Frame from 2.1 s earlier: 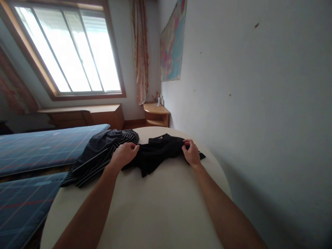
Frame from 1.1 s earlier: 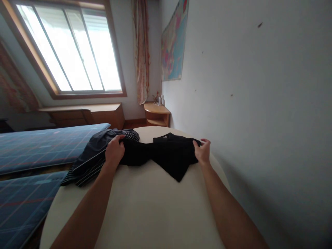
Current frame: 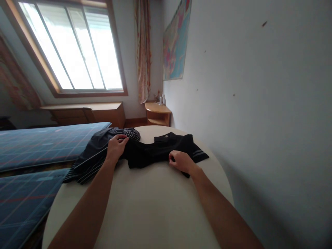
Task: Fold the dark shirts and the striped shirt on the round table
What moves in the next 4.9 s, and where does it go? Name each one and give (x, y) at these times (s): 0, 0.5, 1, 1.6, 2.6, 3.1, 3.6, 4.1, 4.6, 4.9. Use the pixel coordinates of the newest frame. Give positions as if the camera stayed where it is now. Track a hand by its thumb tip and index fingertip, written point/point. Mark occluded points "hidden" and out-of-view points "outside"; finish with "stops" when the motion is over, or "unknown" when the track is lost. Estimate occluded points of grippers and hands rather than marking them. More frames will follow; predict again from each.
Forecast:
black polo shirt with grey sleeve stripes: (160, 152) (160, 151) (161, 159) (160, 159) (161, 172) (164, 180) (158, 190) (159, 186) (159, 185) (161, 187)
left hand: (128, 138)/(126, 137) (125, 146)/(127, 143) (144, 159)/(143, 158) (150, 172)/(152, 173) (152, 204)/(155, 203) (156, 189)/(161, 182) (140, 160)/(141, 155) (137, 154)/(141, 150) (147, 144)/(148, 139) (157, 163)/(156, 153)
right hand: (171, 160)/(170, 160) (187, 141)/(184, 139) (174, 153)/(174, 155) (169, 176)/(167, 167) (165, 168)/(167, 171) (173, 163)/(171, 160) (169, 160)/(168, 158) stops

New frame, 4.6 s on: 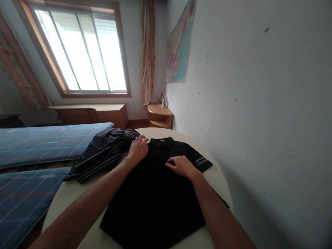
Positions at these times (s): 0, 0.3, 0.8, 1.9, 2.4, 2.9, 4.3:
black polo shirt with grey sleeve stripes: (157, 188) (159, 190) (160, 184) (163, 174) (163, 174) (163, 173) (164, 167)
left hand: (147, 146)/(148, 141) (157, 165)/(155, 155) (156, 159)/(156, 151) (153, 155)/(153, 152) (139, 167)/(139, 160) (132, 168)/(131, 161) (129, 168)/(134, 161)
right hand: (166, 163)/(168, 163) (168, 165)/(167, 163) (160, 160)/(166, 152) (174, 154)/(178, 148) (177, 155)/(188, 151) (167, 172)/(166, 163) (148, 195)/(148, 191)

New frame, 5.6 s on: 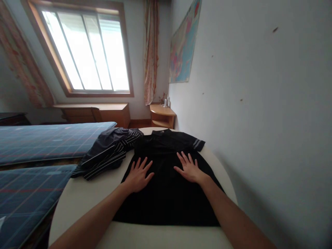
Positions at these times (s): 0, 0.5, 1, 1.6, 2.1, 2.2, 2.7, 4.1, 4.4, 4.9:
black polo shirt with grey sleeve stripes: (166, 176) (164, 184) (160, 181) (161, 173) (161, 168) (161, 168) (163, 168) (165, 176) (164, 179) (164, 176)
left hand: (153, 174)/(152, 162) (148, 192)/(149, 175) (143, 150)/(141, 146) (143, 129)/(144, 131) (154, 142)/(155, 143) (156, 148)/(158, 146) (159, 156)/(158, 149) (157, 162)/(157, 153) (157, 167)/(156, 156) (159, 153)/(157, 144)
right hand: (174, 167)/(177, 154) (173, 185)/(178, 168) (168, 160)/(171, 153) (166, 151)/(170, 150) (157, 143)/(157, 141) (157, 142)/(157, 140) (161, 139)/(161, 139) (177, 153)/(178, 147) (175, 160)/(178, 151) (176, 149)/(179, 148)

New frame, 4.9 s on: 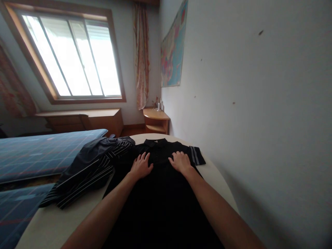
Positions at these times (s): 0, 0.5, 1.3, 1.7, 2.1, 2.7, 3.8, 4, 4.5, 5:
black polo shirt with grey sleeve stripes: (157, 190) (157, 182) (159, 183) (163, 191) (163, 191) (163, 191) (162, 191) (162, 191) (163, 192) (162, 189)
right hand: (170, 158)/(174, 157) (164, 144)/(167, 143) (171, 147)/(174, 144) (183, 151)/(188, 149) (189, 152)/(193, 152) (192, 151)/(187, 143) (172, 160)/(172, 156) (168, 166)/(167, 159) (187, 160)/(184, 156) (182, 148)/(182, 147)

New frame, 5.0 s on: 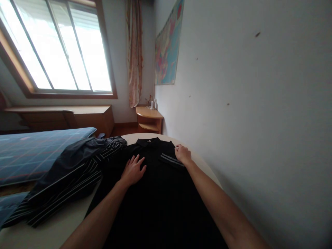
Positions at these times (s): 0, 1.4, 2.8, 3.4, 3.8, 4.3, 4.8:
black polo shirt with grey sleeve stripes: (156, 192) (152, 184) (155, 186) (154, 195) (154, 194) (148, 194) (148, 196)
left hand: (145, 166)/(144, 158) (145, 165)/(145, 157) (147, 159)/(147, 151) (161, 178)/(160, 166) (153, 169)/(154, 166) (149, 168)/(151, 164) (151, 170)/(153, 162)
right hand: (176, 149)/(177, 147) (159, 145)/(163, 142) (169, 152)/(170, 150) (185, 156)/(187, 158) (183, 153)/(183, 150) (164, 151)/(163, 148) (160, 171)/(162, 168)

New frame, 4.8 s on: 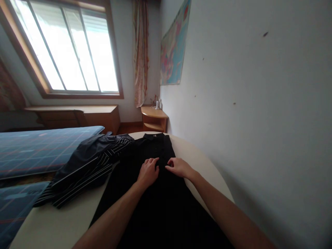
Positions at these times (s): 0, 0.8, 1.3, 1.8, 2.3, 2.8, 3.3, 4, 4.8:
black polo shirt with grey sleeve stripes: (154, 190) (154, 192) (152, 193) (153, 193) (146, 185) (146, 189) (143, 187) (146, 189) (146, 177)
left hand: (157, 166)/(159, 159) (157, 169)/(165, 165) (158, 168)/(163, 164) (161, 171)/(164, 165) (159, 225)/(173, 215) (170, 241)/(173, 242) outside outside (166, 183)/(170, 171)
right hand: (166, 167)/(168, 165) (180, 206)/(165, 185) (178, 235)/(157, 215) (167, 174)/(164, 172) (165, 157)/(160, 153) (164, 151)/(161, 152) (162, 153)/(160, 154) (165, 160)/(165, 159) (169, 143)/(172, 143)

